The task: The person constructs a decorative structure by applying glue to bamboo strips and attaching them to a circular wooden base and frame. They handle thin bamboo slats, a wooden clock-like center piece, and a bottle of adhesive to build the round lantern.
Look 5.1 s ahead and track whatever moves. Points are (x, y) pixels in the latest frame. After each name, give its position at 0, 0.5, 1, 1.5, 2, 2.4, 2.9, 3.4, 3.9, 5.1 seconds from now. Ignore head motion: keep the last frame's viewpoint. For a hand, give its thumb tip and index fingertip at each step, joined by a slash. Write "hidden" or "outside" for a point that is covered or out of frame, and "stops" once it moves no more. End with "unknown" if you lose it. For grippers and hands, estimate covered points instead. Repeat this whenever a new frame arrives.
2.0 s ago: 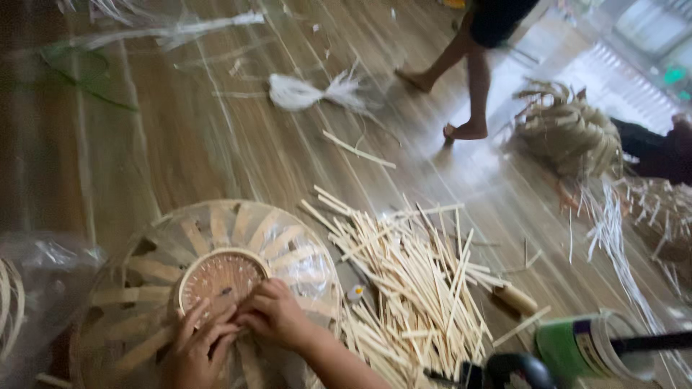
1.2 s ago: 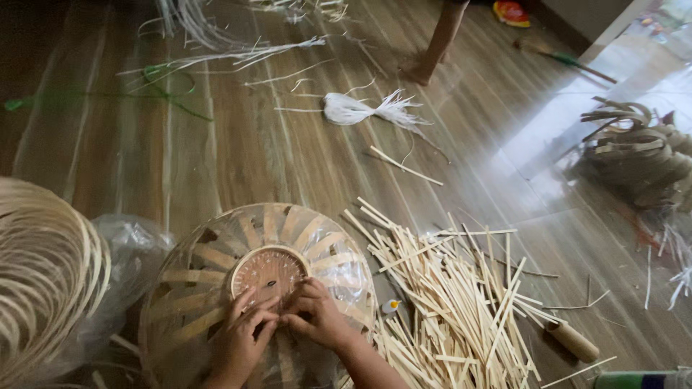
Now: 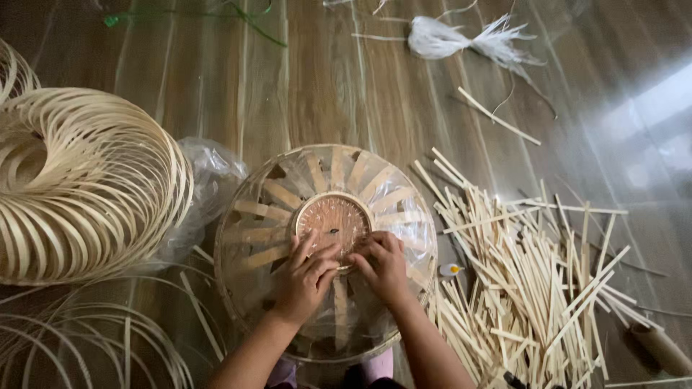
left hand: (338, 267)/(330, 268) (332, 264)/(320, 241) (336, 254)/(318, 232) (328, 270)/(324, 266) (334, 265)/(324, 261) (340, 269)/(313, 232) (328, 252)/(320, 250) (296, 237)/(296, 209) (304, 216)/(311, 198) (310, 207)/(315, 196)
right hand: (354, 258)/(360, 252) (352, 261)/(359, 258) (355, 261)/(355, 255) (353, 269)/(358, 261) (367, 255)/(363, 248) (375, 225)/(380, 224) (375, 225)/(380, 219) (370, 215)/(374, 213) (362, 198)/(367, 200) (358, 194)/(366, 197)

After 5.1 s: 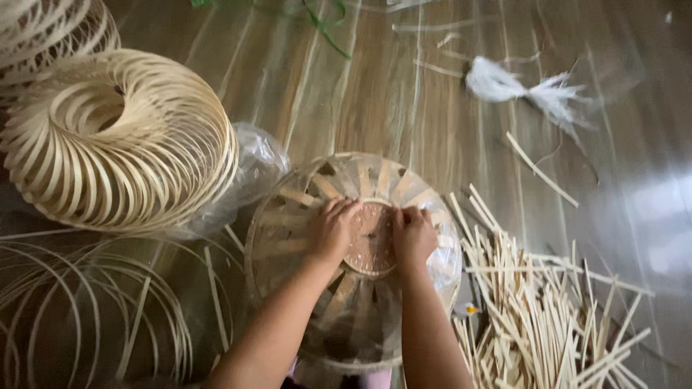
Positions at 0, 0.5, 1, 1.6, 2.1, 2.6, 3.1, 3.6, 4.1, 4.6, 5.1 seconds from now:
left hand: (350, 210)/(356, 202) (347, 212)/(359, 201) (344, 212)/(356, 203) (340, 229)/(346, 205) (363, 271)/(334, 206) (361, 273)/(342, 205) (362, 273)/(344, 204) (365, 272)/(354, 204) (356, 273)/(346, 208) (354, 278)/(346, 211) (347, 270)/(342, 214)
right hand: (397, 209)/(403, 214) (397, 211)/(401, 215) (395, 210)/(401, 215) (394, 209)/(399, 215) (395, 209)/(400, 215) (398, 215)/(395, 213) (394, 209)/(396, 206) (392, 211)/(395, 209) (478, 300)/(483, 292) outside (453, 357)/(471, 371)

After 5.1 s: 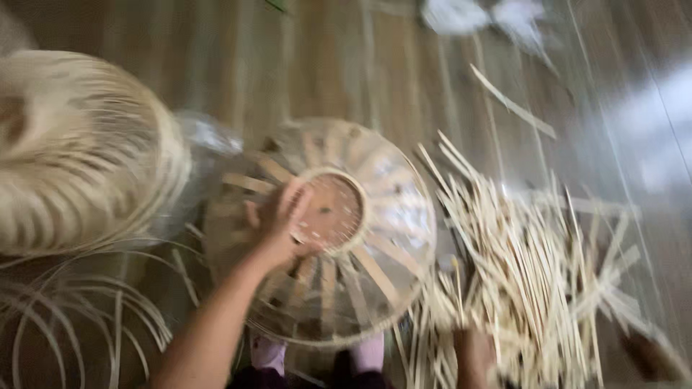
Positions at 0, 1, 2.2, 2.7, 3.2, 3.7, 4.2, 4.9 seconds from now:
small bamboo ring: (325, 210) (347, 205) (338, 220) (339, 221) (336, 224) (343, 220) (338, 224) (337, 220)
narrow bamboo stick: (460, 303) (349, 135) (369, 251) (358, 247) (345, 234) (346, 213) (335, 224) (341, 203)
left hand: (321, 250)/(305, 193) (342, 242)/(323, 179) (342, 262)/(325, 179) (343, 260)/(326, 180) (333, 210)/(321, 165) (346, 260)/(328, 178) (344, 268)/(327, 188) (335, 250)/(321, 180)
right hand: (452, 312)/(471, 322) (366, 167)/(374, 160) (387, 294)/(391, 267) (373, 287)/(378, 259) (354, 247)/(365, 230) (340, 196)/(350, 199) (324, 174)/(331, 176) (339, 197)/(348, 194)

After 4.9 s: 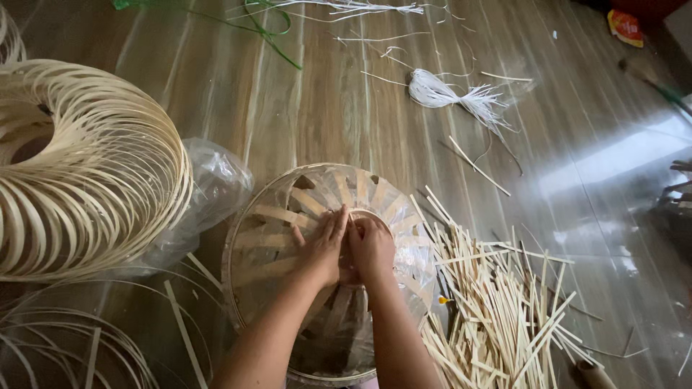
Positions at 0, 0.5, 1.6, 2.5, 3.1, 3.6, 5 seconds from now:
round plastic-covered bamboo dome frame: (332, 268) (332, 268) (332, 268) (332, 268) (332, 268) (332, 268) (343, 253)
small bamboo ring: (353, 247) (354, 248) (353, 251) (357, 248) (362, 250) (364, 252) (345, 229)
narrow bamboo stick: (353, 232) hidden (352, 245) (367, 253) (375, 239) stops
left hand: (349, 276)/(340, 209) (363, 279)/(342, 205) (362, 289)/(339, 212) (362, 290)/(341, 210) (360, 290)/(343, 213) (362, 263)/(336, 206) (293, 239)/(304, 218)
right hand: (352, 227)/(358, 224) (349, 227)/(351, 225) (350, 221)/(356, 221) (368, 300)/(371, 309) (395, 261)/(400, 256) (393, 242)/(395, 241) (381, 274)/(394, 256)

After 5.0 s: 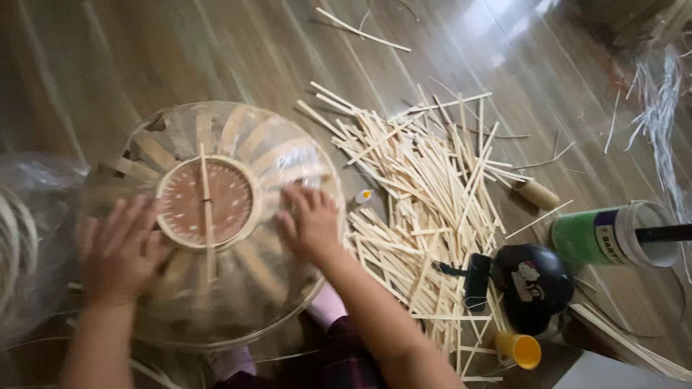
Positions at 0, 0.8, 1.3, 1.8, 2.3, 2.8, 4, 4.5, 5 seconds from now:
round plastic-covered bamboo dome frame: (211, 221) (203, 218) (197, 220) (200, 222) (203, 219) (211, 221) (228, 214) stops
thin flat bamboo strip: hidden hidden hidden hidden (392, 269) (384, 229) (316, 263) (287, 275) (280, 268)
thin flat bamboo strip: hidden hidden hidden hidden hidden (385, 236) (308, 289) (285, 283) (278, 280)
left hand: (156, 228)/(155, 200) (122, 223)/(93, 199) (109, 234)/(99, 217) (109, 237)/(97, 217) (107, 233)/(94, 217) (109, 235)/(100, 217) (264, 278)/(267, 257) (250, 276)/(255, 261) (229, 268)/(227, 247)
right hand: (280, 215)/(287, 188) (330, 231)/(336, 215) (384, 214)/(394, 204) (412, 205)/(412, 204) (392, 295)/(398, 288) (381, 256)/(390, 252) (354, 299)/(350, 289) (341, 286)/(334, 271) (317, 285)/(315, 278)

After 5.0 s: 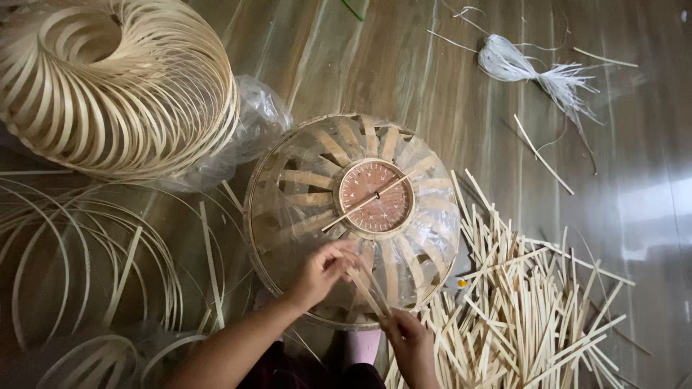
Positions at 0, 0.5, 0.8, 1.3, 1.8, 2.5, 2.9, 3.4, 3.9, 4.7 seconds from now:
thin flat bamboo strip: (374, 286) (382, 273) (383, 274) (398, 273) (380, 279) (393, 269) (393, 270) (400, 277) (417, 284) (431, 292)
thin flat bamboo strip: (367, 294) (379, 279) (381, 280) (384, 285) (378, 282) (382, 285) (382, 284) (387, 293) (401, 298) (411, 299)
small glue bottle with yellow tip: (458, 283) (458, 283) (458, 283) (458, 283) (458, 283) (458, 283) (458, 283) (458, 283) (458, 283) (477, 295)
left hand: (351, 259)/(357, 243) (358, 276)/(365, 256) (361, 281)/(368, 251) (360, 278)/(367, 249) (362, 277)/(368, 248) (359, 276)/(367, 247) (360, 275)/(368, 246) (359, 274)/(369, 245) (362, 269)/(372, 242) (377, 276)/(388, 250)
right hand: (384, 321)/(385, 315) (393, 310)/(400, 304) (393, 311)/(398, 304) (405, 313)/(408, 305) (399, 317)/(403, 304) (407, 289)/(410, 280) (407, 287)/(407, 278) (426, 293)/(432, 280) (459, 309)/(471, 305) (465, 289)/(473, 283)

